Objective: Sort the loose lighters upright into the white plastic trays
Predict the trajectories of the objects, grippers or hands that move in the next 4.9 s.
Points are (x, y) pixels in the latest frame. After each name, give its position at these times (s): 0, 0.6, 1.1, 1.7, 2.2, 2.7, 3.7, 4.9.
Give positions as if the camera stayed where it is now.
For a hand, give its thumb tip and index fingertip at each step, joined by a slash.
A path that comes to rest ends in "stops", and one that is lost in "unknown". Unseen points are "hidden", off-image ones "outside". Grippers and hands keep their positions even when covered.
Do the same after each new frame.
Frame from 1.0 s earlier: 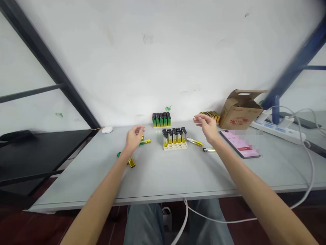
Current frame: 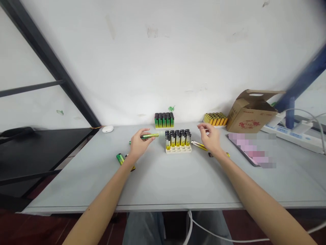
green and yellow lighter: (150, 136) (151, 136) (151, 135) (151, 138) (151, 141) (151, 141) (149, 133) (169, 144)
left hand: (156, 137)/(150, 130) (155, 137)/(152, 134) (152, 131)/(152, 134) (153, 131)/(152, 135) (150, 134)/(152, 140) (151, 135)/(153, 141) (146, 126)/(151, 132) (172, 150)/(169, 144)
right hand: (201, 127)/(197, 127) (199, 129)/(196, 130) (199, 129)/(196, 130) (199, 130)/(196, 131) (199, 129)/(195, 131) (199, 128)/(195, 131) (200, 130)/(196, 131) (173, 144)/(170, 140)

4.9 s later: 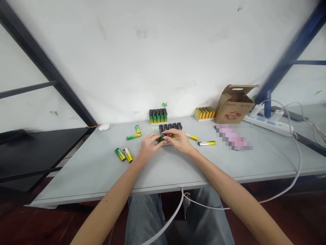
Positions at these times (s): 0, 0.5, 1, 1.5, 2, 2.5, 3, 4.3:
green and yellow lighter: (163, 137) (170, 135) (166, 132) (165, 130) stops
white and yellow lighter: (192, 137) (192, 137) (192, 137) (192, 137) (193, 120) (182, 127) (168, 135) (157, 137)
left hand: (165, 142)/(163, 137) (167, 146)/(160, 128) (169, 141)/(165, 129) (165, 138)/(162, 131) (164, 138)/(160, 132) (161, 138)/(160, 135) (168, 141)/(169, 137) (157, 128)/(158, 138)
right hand: (165, 136)/(163, 133) (171, 133)/(168, 130) (170, 130)/(165, 128) (185, 127)/(186, 127) (187, 121)/(191, 124) (182, 120)/(176, 124) (165, 138)/(166, 134) (184, 125)/(179, 127)

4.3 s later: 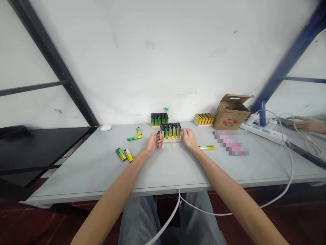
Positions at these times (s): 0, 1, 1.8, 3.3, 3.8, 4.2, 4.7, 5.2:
white and yellow lighter: (158, 140) (160, 141) (157, 136) (168, 140) (173, 132) (171, 133) stops
white and yellow lighter: (207, 148) (207, 148) (207, 148) (207, 148) (207, 148) (207, 148) (207, 148) (193, 132)
left hand: (159, 130)/(160, 139) (161, 135)/(162, 139) (155, 131)/(159, 134) (173, 141)/(173, 143) (155, 134)/(156, 133) (153, 136)/(153, 134) (152, 137)/(150, 135) (152, 137)/(149, 134)
right hand: (184, 129)/(179, 131) (184, 129)/(180, 131) (190, 126)/(185, 127) (170, 136)/(170, 133) (177, 130)/(178, 128) (176, 132)/(173, 128) (184, 143)/(189, 135) (185, 130)/(184, 124)

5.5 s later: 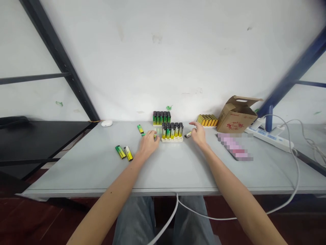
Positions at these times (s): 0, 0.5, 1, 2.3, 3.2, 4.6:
white and yellow lighter: (191, 134) (191, 133) (196, 128) (171, 138) (158, 135) (161, 140)
left hand: (157, 136)/(157, 134) (155, 132)/(157, 130) (154, 132)/(157, 133) (172, 142)/(173, 143) (164, 134)/(161, 134) (160, 134)/(162, 139)
right hand: (193, 131)/(189, 124) (191, 136)/(189, 134) (193, 127)/(193, 123) (173, 139)/(174, 135) (204, 121)/(186, 125) (201, 121)/(185, 127)

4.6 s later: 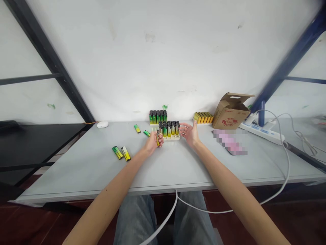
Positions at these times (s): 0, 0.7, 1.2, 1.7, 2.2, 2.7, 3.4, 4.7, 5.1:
white and yellow lighter: (157, 139) (159, 138) (164, 139) (165, 141) (175, 130) stops
left hand: (157, 132)/(159, 138) (158, 129)/(162, 137) (170, 138)/(169, 139) (171, 141)/(170, 142) (151, 132)/(151, 131) (154, 137)/(154, 133) (151, 139)/(152, 137) (145, 125)/(152, 130) (145, 125)/(151, 128)
right hand: (196, 119)/(181, 125) (193, 118)/(180, 125) (171, 132)/(170, 129) (168, 135)/(168, 133) (177, 128)/(178, 126) stops

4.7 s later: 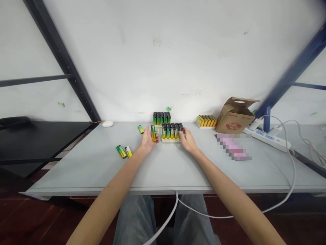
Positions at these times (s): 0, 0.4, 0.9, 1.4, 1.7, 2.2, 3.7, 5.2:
green and yellow lighter: (153, 133) (153, 133) (155, 134) (158, 137) (159, 137) (161, 139) (163, 140) (166, 137)
left hand: (149, 126)/(156, 131) (149, 126)/(155, 129) (151, 127)/(157, 133) (156, 129)/(159, 135) (158, 130)/(161, 135) (161, 133)/(165, 138) (163, 132)/(164, 141) (172, 137)/(169, 138)
right hand: (181, 131)/(181, 128) (180, 132)/(181, 128) (180, 132)/(180, 129) (180, 132)/(180, 129) (180, 132)/(180, 129) (179, 132)/(180, 128) (178, 133)/(179, 128) (175, 134)/(172, 132)

